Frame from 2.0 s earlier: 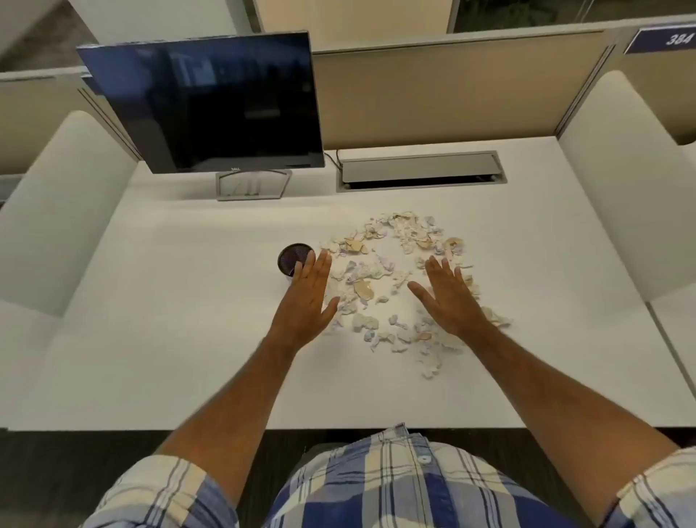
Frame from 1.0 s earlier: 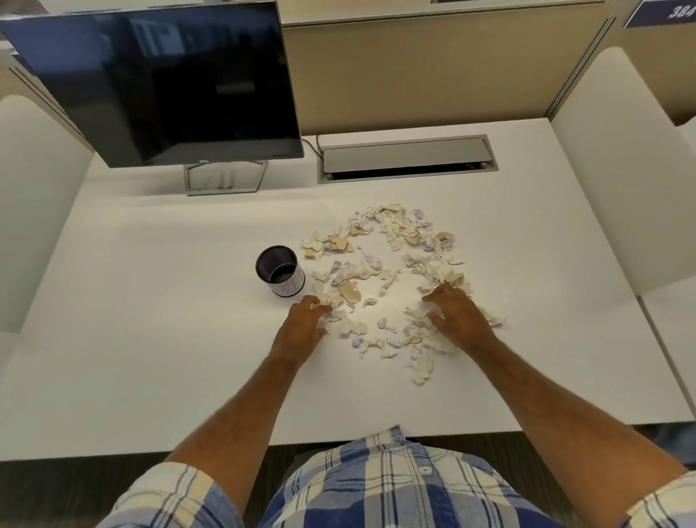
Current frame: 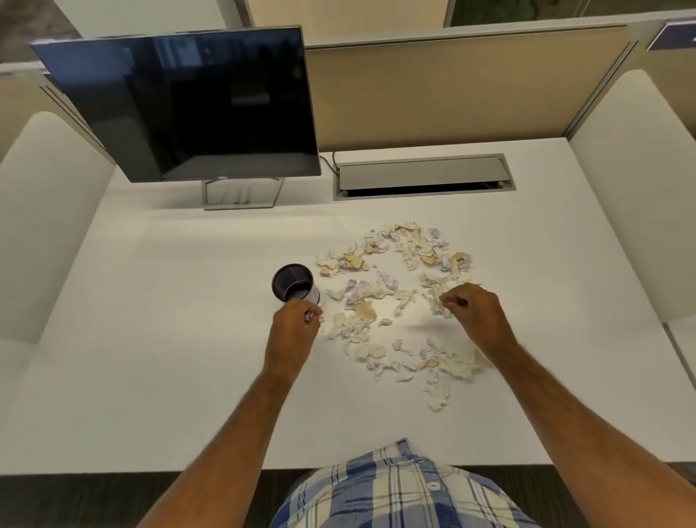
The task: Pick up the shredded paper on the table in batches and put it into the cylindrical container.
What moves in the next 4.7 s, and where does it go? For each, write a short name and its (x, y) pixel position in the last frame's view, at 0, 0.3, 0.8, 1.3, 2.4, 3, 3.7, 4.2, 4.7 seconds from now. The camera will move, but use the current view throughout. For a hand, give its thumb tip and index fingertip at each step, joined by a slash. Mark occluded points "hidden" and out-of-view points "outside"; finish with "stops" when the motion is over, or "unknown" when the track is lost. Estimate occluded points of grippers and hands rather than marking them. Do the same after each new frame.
bunch of paper scraps: (311, 316) (293, 276) hidden hidden hidden hidden hidden hidden hidden
bunch of paper scraps: (439, 302) (409, 289) (335, 278) (292, 290) hidden hidden hidden hidden hidden
bunch of paper scraps: hidden hidden hidden hidden (343, 328) (330, 328) (287, 285) hidden hidden
bunch of paper scraps: hidden hidden hidden hidden (378, 349) (374, 337) (359, 301) (286, 282) hidden
left hand: (312, 318)/(319, 313) (283, 283)/(292, 281) (258, 293)/(267, 287) (252, 295)/(256, 291) (338, 334)/(341, 319) (324, 327)/(332, 322) (274, 287)/(281, 278) (261, 311)/(265, 301) (323, 338)/(315, 330)
right hand: (446, 304)/(442, 300) (417, 292)/(414, 289) (341, 279)/(337, 276) (316, 268)/(305, 268) (376, 360)/(381, 337) (381, 341)/(376, 335) (362, 304)/(358, 299) (308, 277)/(297, 270) (372, 320)/(366, 318)

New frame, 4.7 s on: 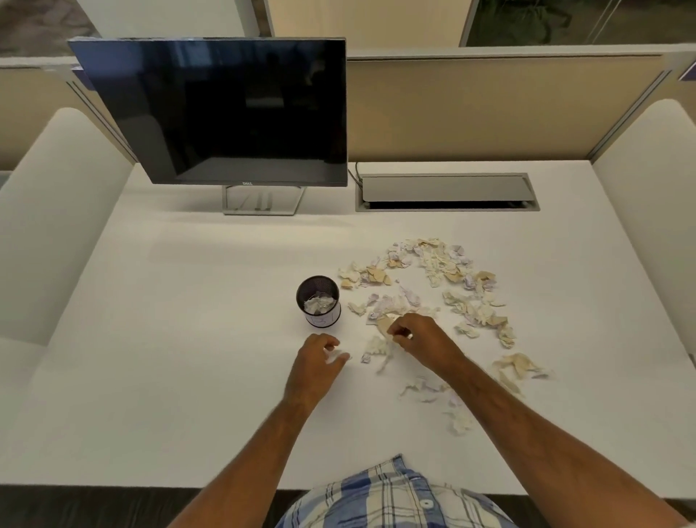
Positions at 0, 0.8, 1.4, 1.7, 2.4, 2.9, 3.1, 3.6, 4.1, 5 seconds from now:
bunch of paper scraps: (365, 357) (364, 356) (346, 321) (320, 290) hidden hidden hidden hidden hidden hidden
bunch of paper scraps: (381, 349) (381, 360) (378, 316) (342, 288) hidden hidden hidden hidden hidden hidden
tan and white paper scraps: (385, 324) (385, 324) (385, 324) (385, 324) (385, 324) (385, 324) (390, 328) (394, 332) (389, 320) (319, 300)
bunch of paper scraps: hidden hidden hidden hidden hidden (425, 315) (429, 313) (412, 327) (419, 326) (370, 300)
left hand: (346, 354)/(338, 346) (364, 357)/(364, 352) (347, 327)/(350, 320) (309, 295)/(318, 285) (322, 302)/(325, 295) (385, 326)/(378, 309) (392, 335)/(382, 310) (386, 332)/(387, 325) (384, 315)/(379, 316) (299, 301)/(309, 287)
right hand: (397, 338)/(391, 335) (386, 354)/(380, 348) (382, 319)/(382, 313) (346, 290)/(346, 285) (372, 294)/(367, 290) (423, 315)/(424, 306) (422, 323)/(426, 306) (411, 333)/(407, 325) (422, 321)/(420, 319) (369, 296)/(370, 292)

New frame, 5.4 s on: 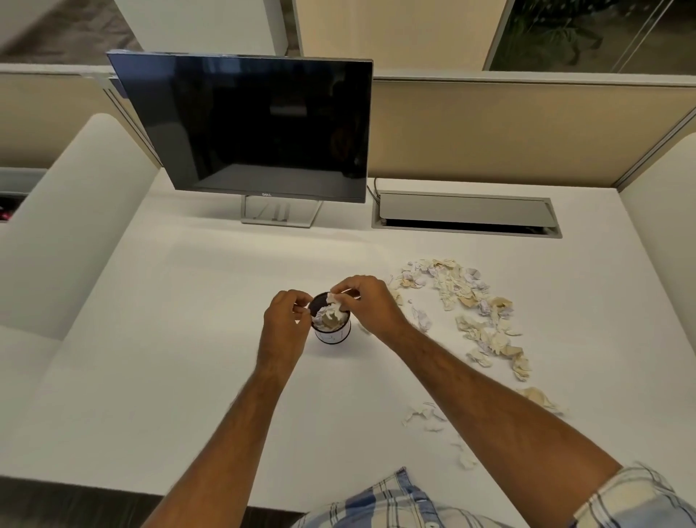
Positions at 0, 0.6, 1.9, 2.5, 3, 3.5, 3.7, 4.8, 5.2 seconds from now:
bunch of paper scraps: (403, 323) (403, 323) (398, 335) (384, 315) (333, 310) (328, 315) hidden hidden hidden
white paper scrap: hidden hidden (411, 340) (436, 328) (416, 308) (345, 299) (334, 302) hidden hidden
left hand: (303, 314)/(309, 304) (343, 316)/(348, 309) (391, 338)/(393, 332) (378, 315)/(380, 310) (328, 311)/(328, 303) (308, 306)/(316, 297) (297, 306)/(307, 295) (365, 292)/(376, 275) (354, 305)/(373, 285)
right hand: (339, 296)/(334, 294) (415, 316)/(405, 312) (418, 348)/(414, 346) (445, 336)/(439, 332) (422, 315)/(427, 309) (372, 306)/(373, 297) (348, 302)/(347, 294) (429, 328)/(431, 313) (418, 325)/(415, 308)

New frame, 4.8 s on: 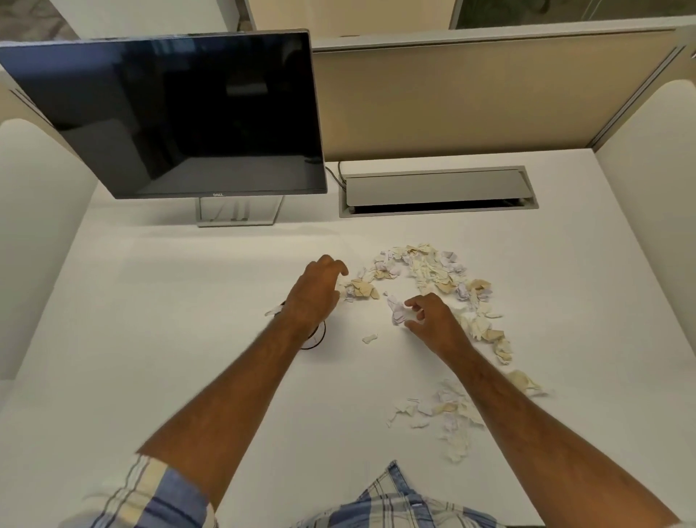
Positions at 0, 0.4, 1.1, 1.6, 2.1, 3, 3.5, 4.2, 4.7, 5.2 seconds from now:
bunch of paper scraps: (341, 291) (342, 291) (331, 281) (298, 315) (308, 321) hidden hidden hidden hidden hidden
crumpled lilac paper scrap: (399, 312) (396, 313) (396, 320) (363, 306) (327, 315) hidden hidden hidden hidden hidden
tan and white paper scraps: (361, 288) (361, 288) (361, 288) (361, 288) (361, 288) (361, 288) (361, 288) (366, 298) (365, 303) (305, 291)
small white paper scrap: (369, 339) (369, 339) (369, 339) (369, 339) (369, 339) (369, 339) (369, 339) (369, 342) (375, 343) (387, 325)
left hand: (334, 293)/(344, 274) (326, 306)/(344, 281) (329, 285)/(330, 278) (280, 313)/(286, 309) (305, 322)/(306, 317) (311, 320)/(318, 315) (346, 315)/(363, 299) (347, 308)/(360, 296) (357, 306)/(358, 302) (306, 296)/(306, 292)
right hand: (407, 322)/(407, 305) (395, 319)/(391, 302) (392, 324)/(396, 322) (365, 306)/(366, 304) (328, 310)/(338, 309) (375, 312)/(370, 308) (412, 338)/(409, 330) (371, 343)/(367, 338) (384, 343)/(377, 342) (391, 329)/(389, 327)

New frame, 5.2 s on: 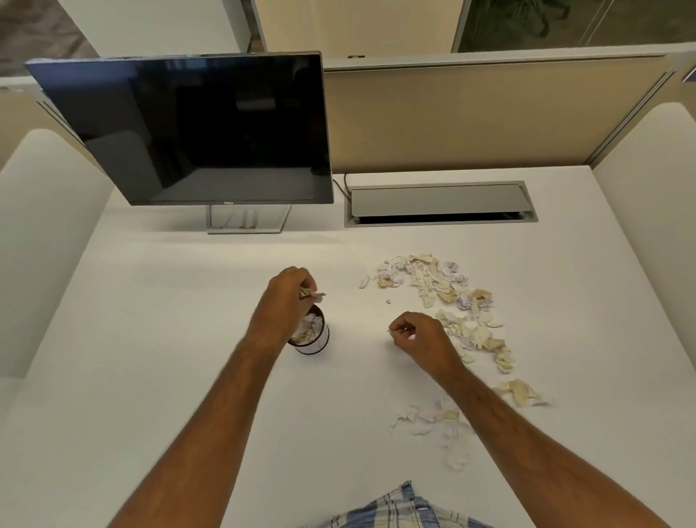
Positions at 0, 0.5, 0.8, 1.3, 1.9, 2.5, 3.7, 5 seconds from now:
tan and white paper scraps: (311, 295) (302, 318) (296, 327) hidden hidden (295, 331) (295, 331) hidden
small white paper scrap: (390, 331) (337, 320) (297, 316) hidden hidden hidden hidden hidden
bunch of paper scraps: (386, 279) (386, 279) (386, 279) (386, 279) (386, 279) (386, 279) (385, 280) (306, 318)
bunch of paper scraps: hidden hidden hidden hidden (394, 265) (400, 269) (412, 279) (345, 306)
left hand: (313, 300)/(312, 296) (297, 333)/(295, 327) (279, 322)/(288, 320) (316, 339)/(312, 325) (343, 298)/(340, 288) (393, 303)/(376, 259) (374, 287)/(377, 294) (295, 324)/(292, 326)
right hand: (394, 335)/(392, 333) (344, 320)/(344, 320) (308, 315)/(303, 313) (353, 310)/(349, 309) (408, 313)/(404, 311) (403, 284)/(394, 264) (414, 285)/(412, 281) (356, 307)/(351, 303)

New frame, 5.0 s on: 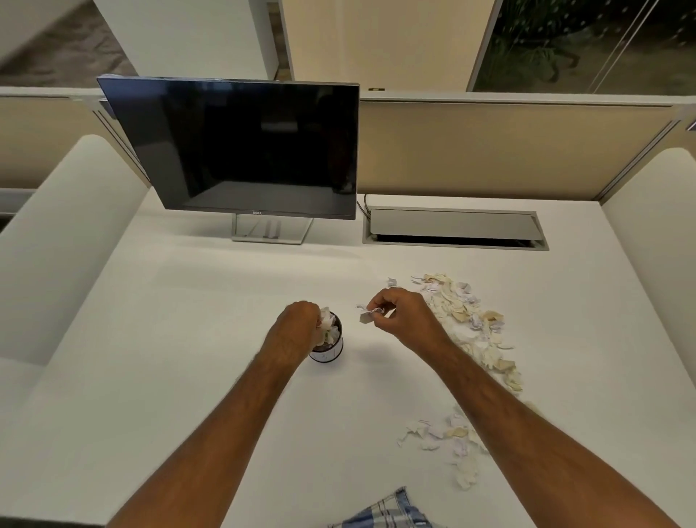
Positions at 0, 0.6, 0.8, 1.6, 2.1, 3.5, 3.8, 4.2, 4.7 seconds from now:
bunch of paper scraps: (367, 314) (327, 320) (314, 328) hidden hidden hidden hidden hidden hidden
bunch of paper scraps: (391, 282) (391, 282) (391, 282) (391, 282) (391, 282) (417, 286) (408, 294) (398, 267) (318, 321)
bunch of paper scraps: hidden hidden hidden (428, 278) (428, 278) (432, 281) (445, 278) (450, 271) (396, 290)
left hand: (314, 329)/(312, 331) (293, 326)/(298, 321) (294, 327)/(300, 323) (333, 317)/(338, 317) (390, 289)/(389, 279) (419, 286)/(415, 288) (411, 300)/(402, 293) (394, 271)/(393, 271) (322, 326)/(322, 321)
right hand: (375, 317)/(370, 312) (330, 324)/(327, 320) (321, 326)/(320, 329) (375, 322)/(372, 320) (434, 307)/(431, 303) (437, 282)/(430, 278) (445, 282)/(438, 279) (445, 268)/(442, 264) (397, 280)/(397, 276)

